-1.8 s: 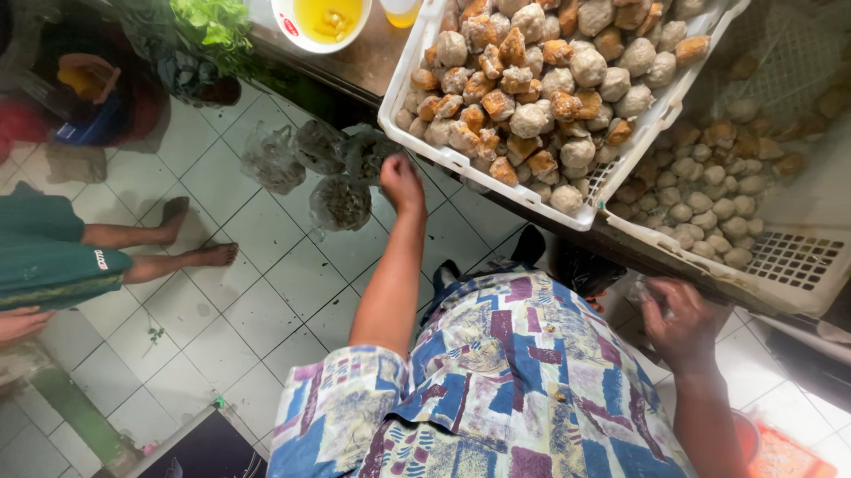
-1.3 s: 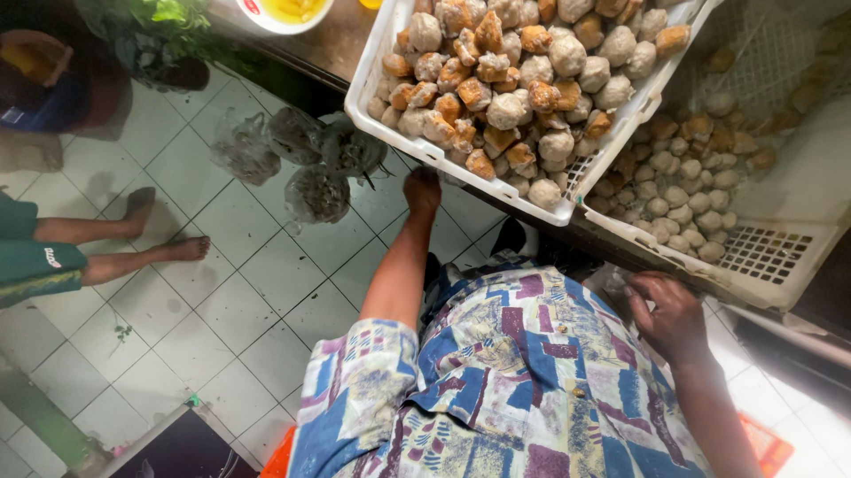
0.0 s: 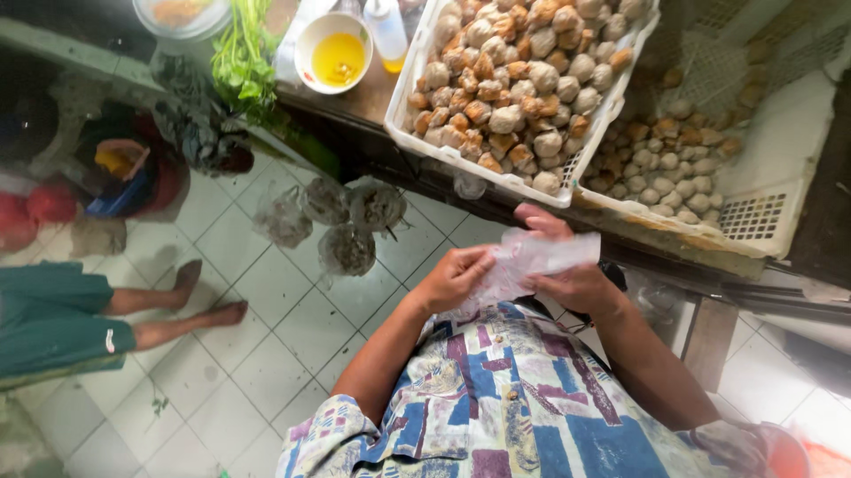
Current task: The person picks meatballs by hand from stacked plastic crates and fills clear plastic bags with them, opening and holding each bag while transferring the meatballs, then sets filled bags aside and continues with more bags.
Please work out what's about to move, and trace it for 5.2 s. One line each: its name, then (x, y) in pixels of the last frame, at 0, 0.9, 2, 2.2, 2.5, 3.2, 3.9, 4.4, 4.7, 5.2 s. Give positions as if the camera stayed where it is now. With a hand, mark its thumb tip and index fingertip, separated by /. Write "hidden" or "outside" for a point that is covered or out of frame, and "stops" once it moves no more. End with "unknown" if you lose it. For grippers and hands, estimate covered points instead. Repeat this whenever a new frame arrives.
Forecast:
clear plastic bag: (521, 264) (489, 268) (517, 247) (516, 243) (475, 245) (597, 150) (671, 196) (623, 223) (613, 222) (629, 207)
left hand: (494, 259)/(510, 253) (448, 220)/(447, 220) (439, 261)/(417, 224) (505, 254)/(489, 203) (453, 259)/(449, 245) (681, 182)/(683, 159) (604, 222)/(610, 213) (598, 209)/(608, 197) (578, 172)/(582, 171) (603, 180)/(606, 176)
right hand: (531, 282)/(528, 237) (551, 278)/(542, 270) (598, 222)/(595, 216) (558, 259)/(550, 248) (654, 156)/(655, 138) (636, 187)/(604, 179) (660, 248)/(648, 236) (617, 188)/(615, 185) (661, 235)/(652, 234) (621, 159)/(617, 160)

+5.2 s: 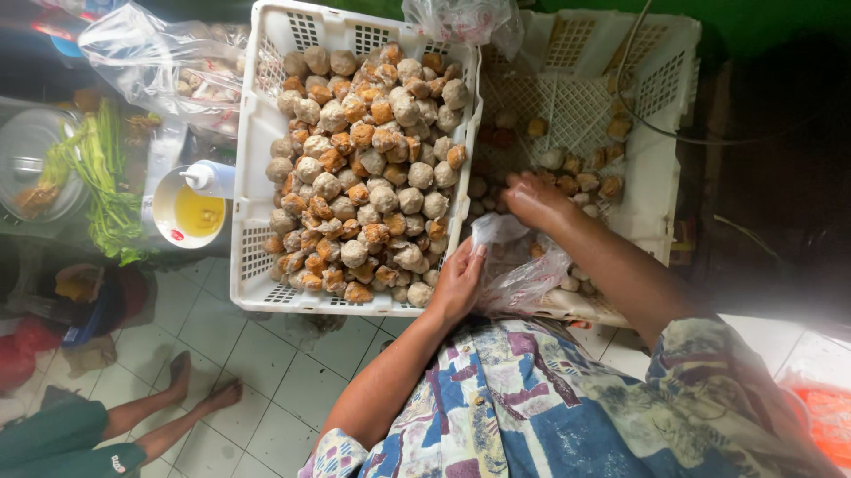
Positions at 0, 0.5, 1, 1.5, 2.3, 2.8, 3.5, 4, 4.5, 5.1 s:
clear plastic bag: (519, 268) (517, 257) (519, 255) (521, 251) (512, 244) (523, 244) (514, 245) (515, 243) (515, 253) (492, 255)
orange-brown fried meatball: (537, 129) (537, 129) (524, 180) hidden hidden hidden hidden hidden hidden hidden
left hand: (484, 250)/(492, 238) (479, 248)/(487, 231) (474, 250)/(479, 227) (473, 254)/(484, 238) (466, 256)/(476, 241) (470, 253)/(482, 237) (462, 254)/(474, 241) (470, 252)/(476, 252) (477, 317)/(482, 313) (458, 271)/(471, 268)
right hand: (518, 199)/(515, 199) (519, 181)/(522, 179) (526, 193)/(520, 180) (503, 146)/(509, 138) (579, 142)/(585, 134) (578, 129)/(586, 120) (592, 193)/(587, 181) (566, 191)/(571, 173) (567, 194)/(561, 173) (508, 264)/(512, 257)

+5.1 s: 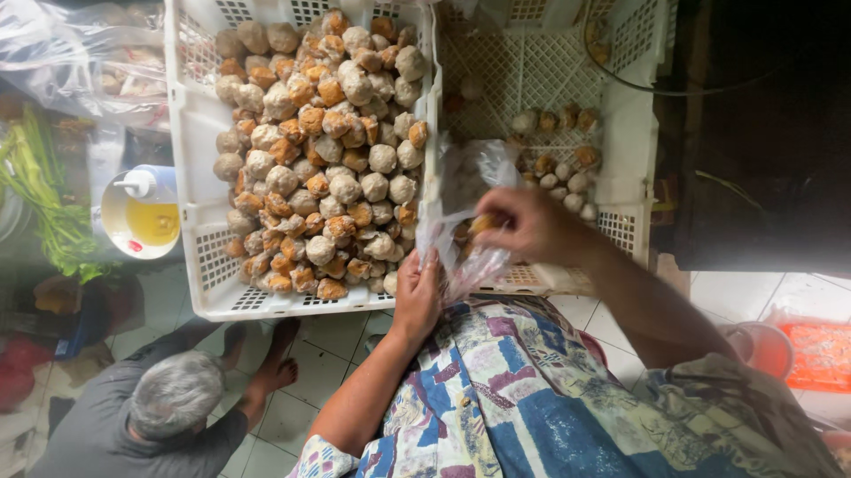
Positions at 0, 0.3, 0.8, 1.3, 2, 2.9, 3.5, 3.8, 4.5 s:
clear plastic bag: (468, 232) (479, 235) (481, 236) (481, 232) (460, 224) (481, 269) (508, 244) (499, 233) (484, 222)
left hand: (434, 253)/(448, 247) (448, 306)/(455, 306) (448, 289)/(463, 276) (449, 306)/(457, 307) (433, 272)/(443, 254) (457, 333)/(463, 324) (475, 335)/(491, 318) (443, 264)/(447, 281) (474, 269)/(484, 251)
right hand: (484, 242)/(488, 233) (542, 168)/(543, 154) (528, 189)/(519, 185) (562, 125)/(561, 107) (481, 245)/(465, 238) (501, 282)/(498, 277) (507, 142)/(496, 133) (533, 160)/(530, 138) (431, 150)/(422, 128)

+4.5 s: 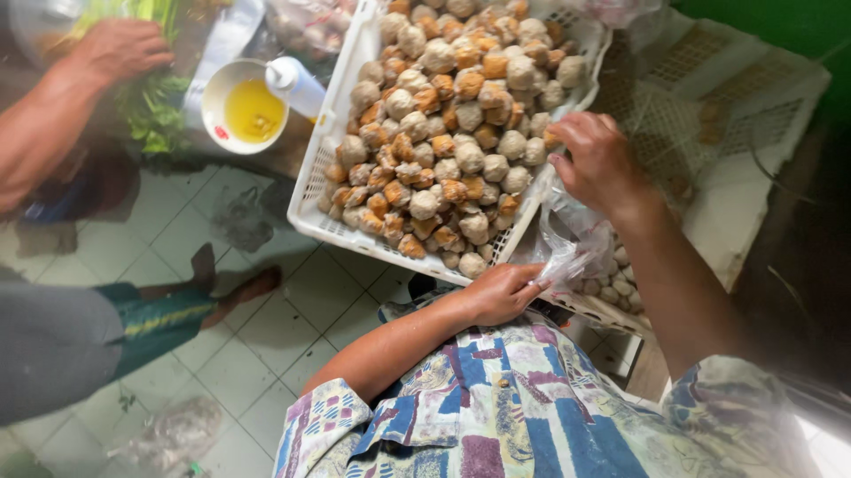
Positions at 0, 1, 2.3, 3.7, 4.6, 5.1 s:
clear plastic bag: (569, 246) (556, 242) (556, 235) (543, 222) (585, 248) (577, 247)
left hand: (545, 285)/(555, 272) (503, 236)/(517, 227) (507, 238)/(521, 226) (502, 222)/(517, 211) (529, 240)/(543, 210) (517, 225)/(533, 220)
right hand: (555, 162)/(558, 140) (566, 252)/(565, 235) (600, 228)/(596, 211) (530, 244)/(524, 237) (593, 285)/(608, 210) (637, 231)/(636, 226)

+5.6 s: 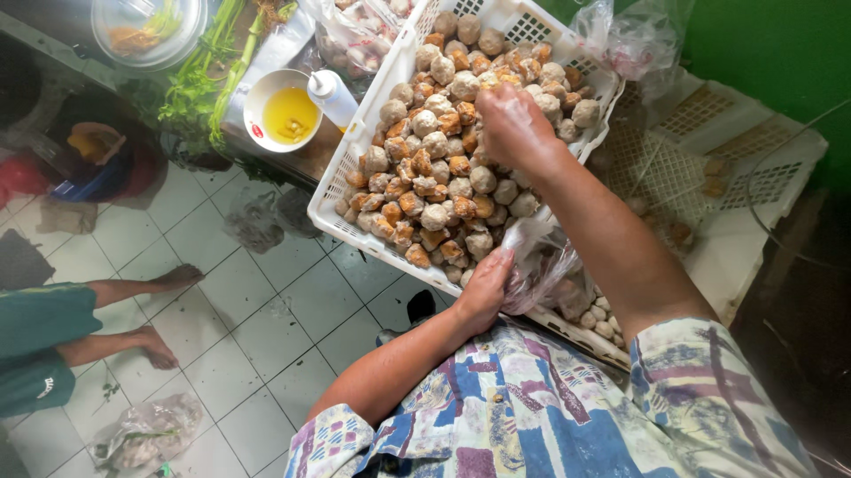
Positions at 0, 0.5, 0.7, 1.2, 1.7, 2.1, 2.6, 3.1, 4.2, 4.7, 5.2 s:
clear plastic bag: (543, 268) (541, 265) (549, 265) (595, 286) (616, 304) (551, 306) (616, 301) (548, 289) (599, 278) (563, 281) (590, 282)
left hand: (507, 255)/(523, 253) (515, 255)/(533, 255) (506, 258)/(525, 253) (555, 266)/(575, 256) (561, 302)/(587, 319) (550, 367)/(590, 353) (567, 279)/(577, 294) (524, 261)/(527, 277) (561, 326)/(568, 311) (531, 272)/(540, 282) (559, 315)/(569, 307)
right hand: (497, 124)/(492, 115) (500, 132)/(484, 125) (525, 145)/(522, 137) (589, 317)/(603, 265) (633, 301)/(718, 250) (629, 282)/(662, 236) (703, 330)/(718, 284) (408, 204)/(397, 192) (491, 271)/(479, 257) (555, 268)/(552, 253) (500, 246)/(491, 228)

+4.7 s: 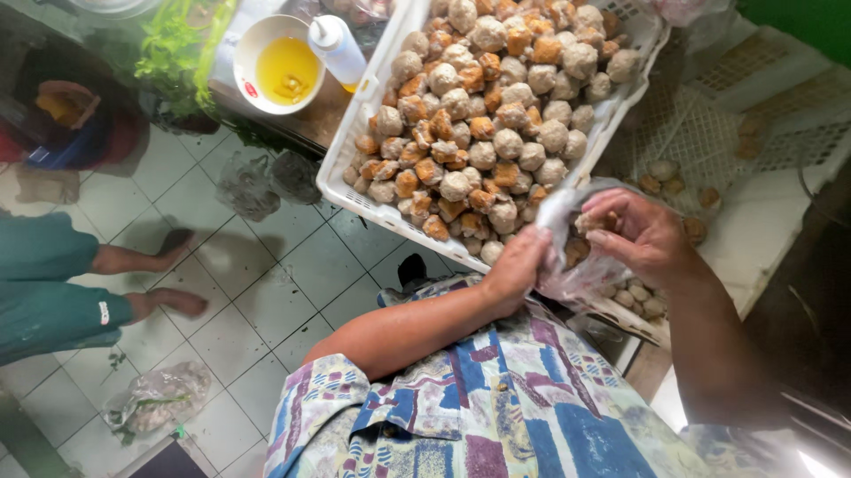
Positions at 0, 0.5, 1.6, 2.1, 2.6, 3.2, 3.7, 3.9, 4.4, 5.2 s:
clear plastic bag: (585, 250) (612, 250) (588, 243) (574, 241) (586, 240) (584, 236) (569, 240) (563, 238) (581, 231) (579, 233)
left hand: (551, 240)/(560, 251) (578, 285)/(587, 276) (543, 234)/(549, 241) (533, 221)/(545, 225) (548, 227)/(554, 237) (529, 208)/(542, 208) (532, 217)/(547, 215) (530, 214)/(537, 224) (539, 201)/(546, 206) (540, 202)/(553, 205)
right hand: (585, 239)/(581, 223) (526, 216)/(517, 196) (455, 160)/(441, 143) (573, 222)/(580, 208) (535, 58)/(530, 35) (565, 168)/(569, 163) (504, 94)/(500, 62) (510, 76)/(490, 71) (574, 206)/(578, 189) (576, 236)/(573, 211)

